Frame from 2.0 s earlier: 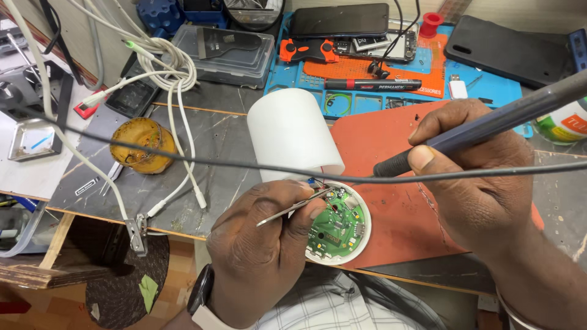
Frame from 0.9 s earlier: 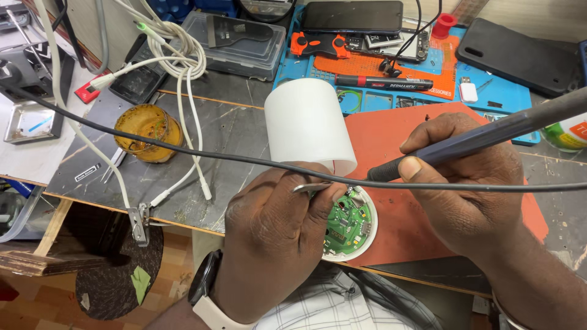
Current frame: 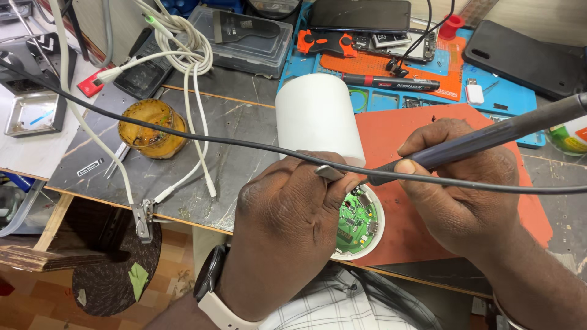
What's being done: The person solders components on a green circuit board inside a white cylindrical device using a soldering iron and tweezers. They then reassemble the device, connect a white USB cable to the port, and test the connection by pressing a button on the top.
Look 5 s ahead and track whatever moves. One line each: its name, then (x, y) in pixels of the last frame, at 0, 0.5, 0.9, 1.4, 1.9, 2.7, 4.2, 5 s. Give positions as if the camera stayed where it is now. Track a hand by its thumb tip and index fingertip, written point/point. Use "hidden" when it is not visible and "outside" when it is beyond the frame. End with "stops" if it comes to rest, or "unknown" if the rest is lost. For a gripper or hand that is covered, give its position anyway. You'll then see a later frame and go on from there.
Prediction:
soldering iron: (472, 143) (473, 152) (472, 151) (473, 156) (474, 159) (472, 161) (472, 162) (466, 164)
long metal tweezers: (328, 172) (333, 173) (334, 173) (336, 174) (340, 176) stops
left hand: (357, 180)/(341, 175) (360, 184)/(342, 178) (359, 182)/(344, 177) (359, 184)/(346, 174) (359, 187)/(349, 171) (359, 188)/(353, 174) (361, 186)/(351, 174) (361, 185)/(349, 176)
right hand: (403, 169)/(410, 158) (402, 172)/(409, 162) (402, 171)/(409, 163) (401, 174)/(411, 165) (400, 176)/(411, 167) (399, 175)/(412, 168) (409, 166)/(424, 161) (399, 177)/(410, 167)

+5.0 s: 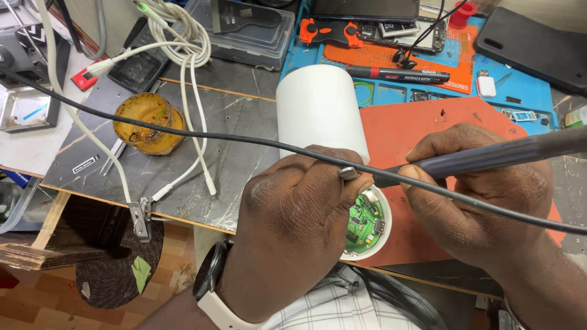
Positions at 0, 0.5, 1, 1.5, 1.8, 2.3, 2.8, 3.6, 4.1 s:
soldering iron: (477, 159) (483, 159) (534, 96) (492, 111) (490, 103) (494, 133) (490, 134) (483, 134) (481, 134)
long metal tweezers: (348, 172) (346, 171) (346, 170) (336, 183) (341, 179) (342, 174) (342, 176) (339, 176) (337, 175)
left hand: (368, 183)/(355, 173) (365, 183)/(355, 166) (362, 180)/(361, 160) (354, 181)/(353, 157) (360, 182)/(354, 154) (360, 176)/(353, 149) (359, 180)/(355, 150) (361, 174)/(351, 154) (365, 176)/(350, 160)
right hand: (406, 172)/(417, 163) (421, 158)/(437, 151) (523, 112)/(538, 90) (465, 108)/(484, 81) (496, 105)/(507, 98) (507, 82)/(510, 91) (505, 80)/(504, 105) (501, 99)/(497, 134) (502, 96)/(495, 137)

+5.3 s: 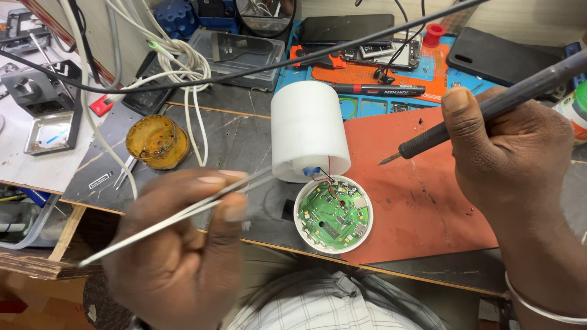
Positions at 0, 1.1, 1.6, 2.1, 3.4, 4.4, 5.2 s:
soldering iron: (491, 108) (248, 225) outside outside (17, 98) stops
long metal tweezers: (183, 214) (233, 182) stops
white cylindrical device body: (309, 128) (309, 128) (309, 128) (309, 128) (309, 128) (331, 198) (333, 195)
round white base with green circuit board: (333, 215) (333, 215) (333, 215) (333, 215) (331, 219) (382, 194) (383, 185)
left hand: (237, 195)/(213, 186) (151, 280)/(97, 265) outside outside (321, 163)/(280, 69) (327, 142)/(374, 169) (301, 190)/(308, 135)
right hand: (453, 92)/(469, 150) (234, 276)/(187, 251) (267, 256)/(264, 182) (418, 200)/(439, 178) (318, 259)/(371, 170) (362, 243)/(414, 117) (359, 229)/(387, 123)

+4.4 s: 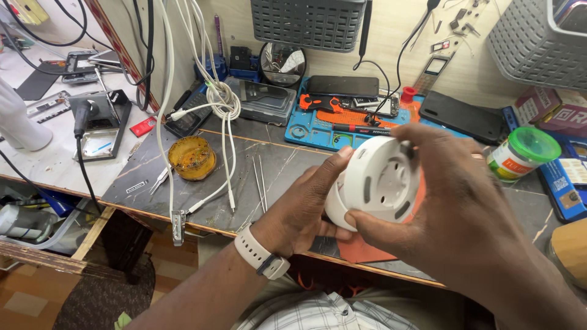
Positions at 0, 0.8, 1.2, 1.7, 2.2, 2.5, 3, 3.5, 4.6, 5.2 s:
round white base with green circuit board: (382, 182) (382, 180) (368, 179) (364, 171) (367, 177) (366, 176) (370, 182) (373, 190) (388, 204) (385, 195)
left hand: (345, 145)/(373, 176) (321, 186)/(325, 150) (359, 232)/(329, 154) (354, 227)/(322, 160) (354, 230)/(325, 164) (355, 230)/(326, 165) (364, 236)/(332, 164) (355, 236)/(339, 168) (361, 237)/(344, 169) (362, 237)/(350, 171)
right hand: (368, 221)/(402, 131) (365, 215)/(383, 141) (350, 219)/(364, 148) (372, 227)/(380, 141) (376, 233)/(386, 148) (383, 232)/(384, 147) (378, 240)/(380, 145) (375, 249)/(390, 164) (383, 271)/(420, 168) (394, 260)/(416, 164)

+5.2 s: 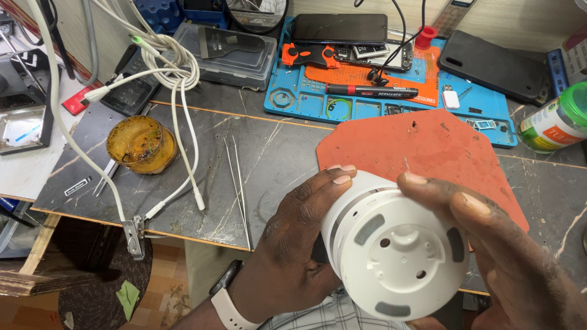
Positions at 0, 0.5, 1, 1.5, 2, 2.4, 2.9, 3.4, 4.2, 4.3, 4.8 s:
white cylindrical device body: (347, 206) (349, 207) (342, 211) (338, 215) (350, 229) (344, 222) (355, 220) (365, 226) (355, 228) (355, 225) (355, 218)
round white base with green circuit board: (402, 256) (399, 261) (396, 257) (379, 197) (375, 186) (375, 188) (379, 185) (377, 180) (373, 181) (374, 179) (383, 172)
left hand: (361, 262)/(344, 182) (361, 269)/(348, 185) (361, 267)/(346, 179) (364, 261)/(332, 161) (375, 301)/(319, 148) (386, 263)/(356, 138) (395, 263)/(361, 136) (401, 278)/(361, 144) (386, 273)/(348, 147) (383, 273)/(345, 145) (379, 281)/(329, 144)
right hand: (407, 319)/(456, 192) (413, 306)/(436, 195) (409, 303)/(419, 185) (382, 279)/(367, 177) (388, 264)/(383, 135) (387, 268)/(388, 138) (405, 262)/(437, 136) (389, 265)/(428, 150) (357, 269)/(421, 201) (357, 265)/(409, 198) (352, 240)/(410, 195)

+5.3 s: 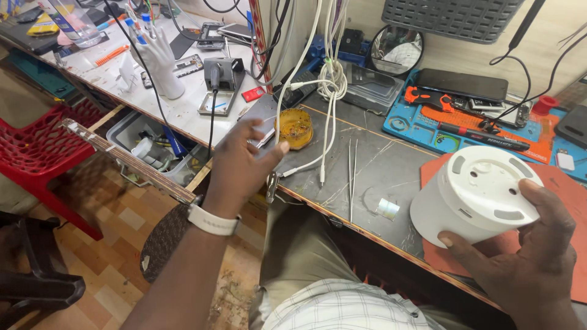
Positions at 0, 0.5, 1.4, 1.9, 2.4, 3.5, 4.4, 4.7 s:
white cylindrical device body: (454, 209) (452, 206) (445, 210) (445, 210) (445, 210) (487, 220) (512, 214) (520, 217)
round white base with green circuit board: (493, 183) (494, 182) (475, 182) (475, 182) (475, 182) (530, 189) (566, 186) (566, 185)
white USB cable with orange-trimmed plug: (280, 105) (273, 111) (284, 162) (371, 260) (284, 198) (266, 157) (269, 156) (278, 151)
left hand: (286, 145)/(260, 120) (269, 157)/(261, 154) (213, 121)/(238, 123) (322, 227)/(306, 200) (439, 286)/(423, 280) (427, 205)/(423, 199) (456, 203)/(445, 200) (483, 197)/(470, 191)
right hand: (443, 232)/(528, 185) (445, 237)/(532, 188) (480, 283)/(474, 250) (487, 293)/(474, 275) (449, 287)/(441, 262) (514, 242)/(522, 181) (562, 221)/(550, 173) (567, 221)/(555, 174)

